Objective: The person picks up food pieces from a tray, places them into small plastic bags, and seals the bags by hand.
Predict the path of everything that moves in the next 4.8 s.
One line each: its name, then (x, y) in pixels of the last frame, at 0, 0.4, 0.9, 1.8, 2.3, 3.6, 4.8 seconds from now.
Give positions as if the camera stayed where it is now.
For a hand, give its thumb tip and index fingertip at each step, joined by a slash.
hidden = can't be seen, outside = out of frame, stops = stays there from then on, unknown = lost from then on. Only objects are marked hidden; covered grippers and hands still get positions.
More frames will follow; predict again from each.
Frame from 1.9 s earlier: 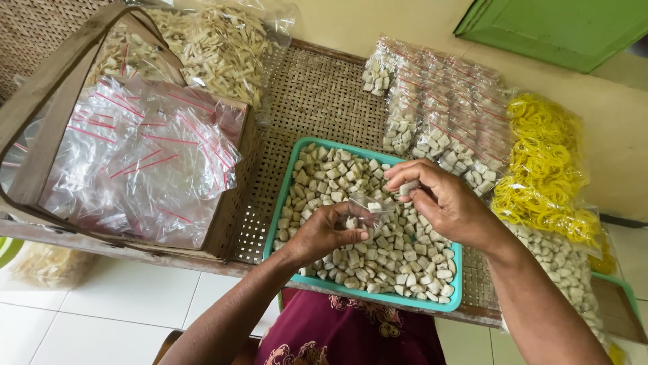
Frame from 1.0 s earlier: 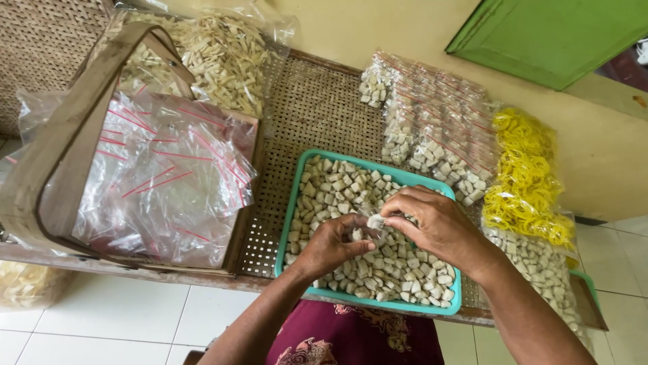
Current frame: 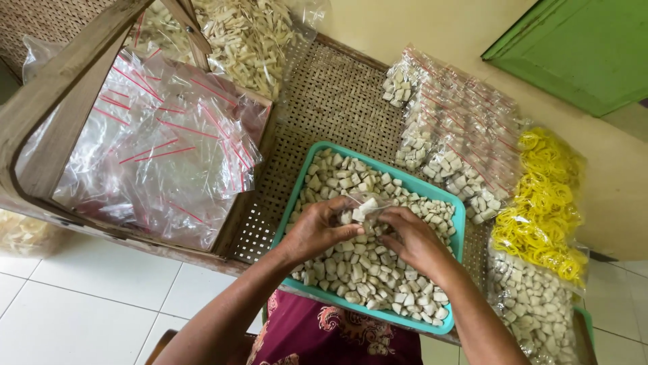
small clear zip bag of food pieces: (361, 212) (353, 203) (353, 211) (355, 215) (398, 245) (411, 237) (389, 225)
left hand: (363, 234)/(362, 210) (353, 221)/(354, 204) (352, 230)/(352, 214) (356, 231)/(360, 217) (417, 266)/(406, 250) (421, 258)/(407, 236) (391, 239)/(396, 220)
right hand: (381, 236)/(375, 216) (387, 256)/(380, 241) (383, 268)/(379, 252) (405, 241)/(400, 228) (431, 240)/(425, 223) (451, 241)/(440, 229) (395, 267)/(393, 246)

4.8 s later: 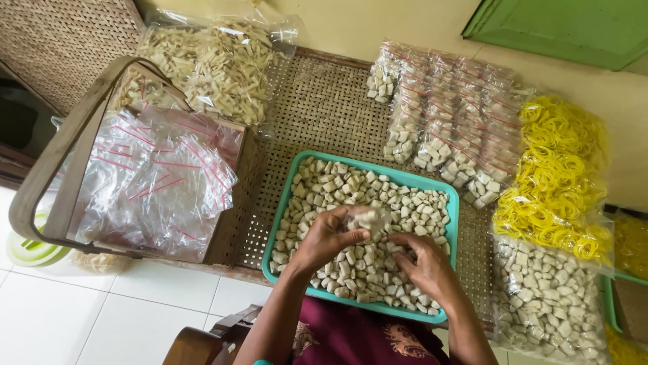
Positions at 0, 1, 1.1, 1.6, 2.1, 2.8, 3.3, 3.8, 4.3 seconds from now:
small clear zip bag of food pieces: (367, 221) (371, 234) (369, 234) (368, 236) (366, 234) (346, 216) (352, 220) (359, 227) (363, 235)
left hand: (369, 235)/(374, 216) (375, 248)/(379, 225) (375, 247)/(381, 223) (372, 251)/(377, 226) (372, 249)/(376, 228) (345, 212)/(348, 205) (353, 223)/(355, 212) (366, 231)/(371, 217) (368, 241)/(374, 228)
right hand: (394, 259)/(388, 239) (396, 223)/(383, 209) (394, 223)/(381, 211) (388, 227)/(380, 216) (394, 232)/(384, 212) (406, 228)/(389, 208) (384, 242)/(382, 236) (386, 220)/(383, 210) (376, 225)/(371, 217)

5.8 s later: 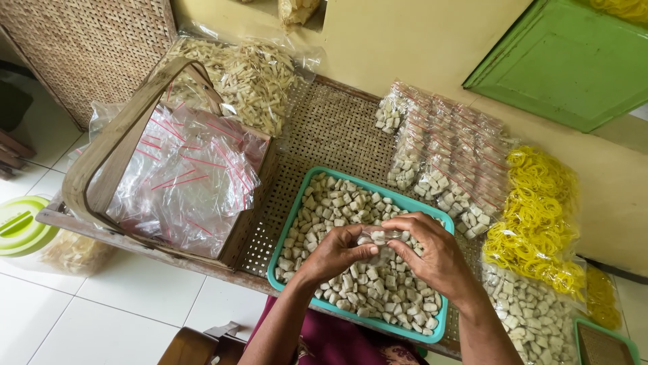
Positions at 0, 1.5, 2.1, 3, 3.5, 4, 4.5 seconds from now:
small clear zip bag of food pieces: (379, 240) (375, 229) (392, 113) stops
left hand: (382, 252)/(386, 237) (364, 224)/(366, 218) (383, 275)/(372, 235) (208, 208)/(220, 181) (202, 203)/(181, 186) (196, 200)/(178, 177) (198, 193)/(193, 195)
right hand: (390, 243)/(383, 226) (384, 222)/(379, 215) (397, 118)/(396, 119) (432, 233)/(429, 220) (428, 257)/(422, 243) (428, 263)/(422, 248) (425, 265)/(419, 252)

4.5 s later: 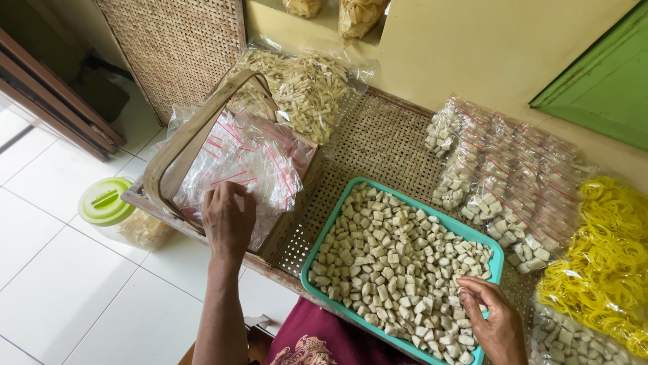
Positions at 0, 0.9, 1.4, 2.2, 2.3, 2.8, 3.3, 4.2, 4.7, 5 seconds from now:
small clear zip bag with red seal: (237, 193) (400, 276) (394, 268) (407, 277) (403, 276) (417, 268) (435, 279) (410, 238) (424, 239) (420, 239)
left hand: (245, 193)/(241, 194) (405, 279)/(408, 260) (403, 283)/(387, 277) (396, 273)/(396, 280) (389, 268)/(407, 257) (410, 267)/(407, 254) (424, 269)/(430, 270) (388, 232)/(400, 236) (407, 239)/(413, 245) (409, 238)/(411, 242)
right hand: (465, 297)/(459, 282) (414, 277)/(421, 242) (412, 287)/(400, 267) (426, 299)/(421, 288) (424, 301)/(417, 287) (432, 270)/(427, 268) (443, 274)/(438, 273) (421, 280)/(411, 261) (436, 238)/(435, 220) (443, 243)/(428, 222)

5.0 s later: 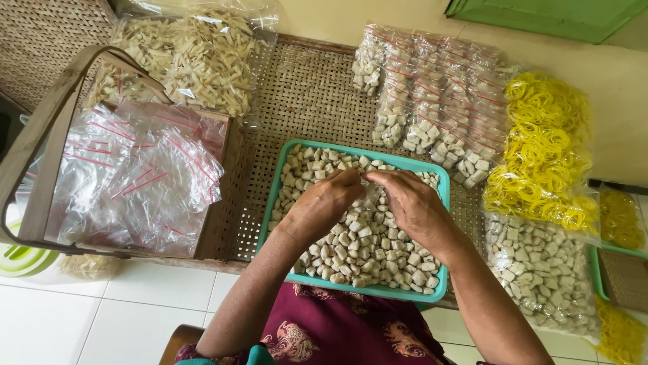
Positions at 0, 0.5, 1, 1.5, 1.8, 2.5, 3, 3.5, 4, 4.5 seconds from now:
left hand: (356, 195)/(359, 198) (340, 183)/(346, 183) (344, 185)/(348, 188) (360, 194)/(361, 197) (360, 195)/(360, 199) (367, 193)/(360, 189) (370, 220)/(371, 202) (364, 212)/(366, 202) (367, 217)/(366, 193) (369, 221)/(370, 179)
right hand: (389, 191)/(369, 174) (392, 196)/(382, 173) (383, 221)/(370, 211) (378, 188)/(365, 168) (381, 184)/(371, 174) (388, 203)/(382, 202) (387, 203)/(377, 203) (385, 203)/(373, 203) stops

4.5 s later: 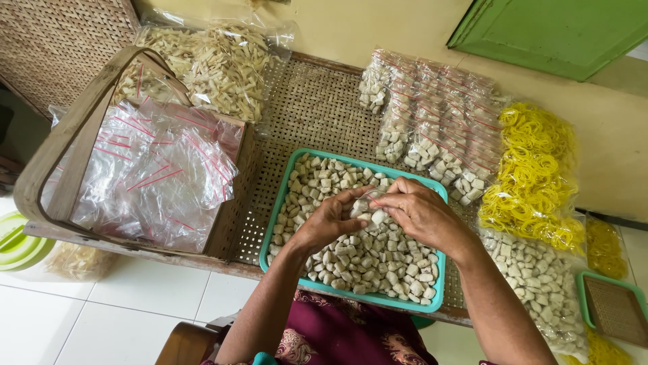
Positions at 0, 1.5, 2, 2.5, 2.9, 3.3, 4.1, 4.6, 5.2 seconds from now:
small clear zip bag with red seal: (370, 208) (354, 211) (354, 212) (354, 210) (356, 212) (355, 214) (349, 218) (355, 220) (346, 202)
left hand: (372, 227)/(375, 187) (355, 223)/(359, 207) (364, 227)/(368, 213) (364, 225)/(369, 213) (364, 230)/(368, 216) (364, 231)/(370, 219) (359, 234)/(366, 222) (362, 230)/(367, 220) (346, 199)/(348, 196)
right hand: (386, 209)/(375, 211) (386, 245)/(385, 226) (381, 208)/(372, 185) (379, 208)/(366, 196) (381, 206)/(366, 189) (371, 209)/(354, 189) (367, 212)/(358, 200) (374, 228)/(370, 223) (377, 229)/(368, 214)

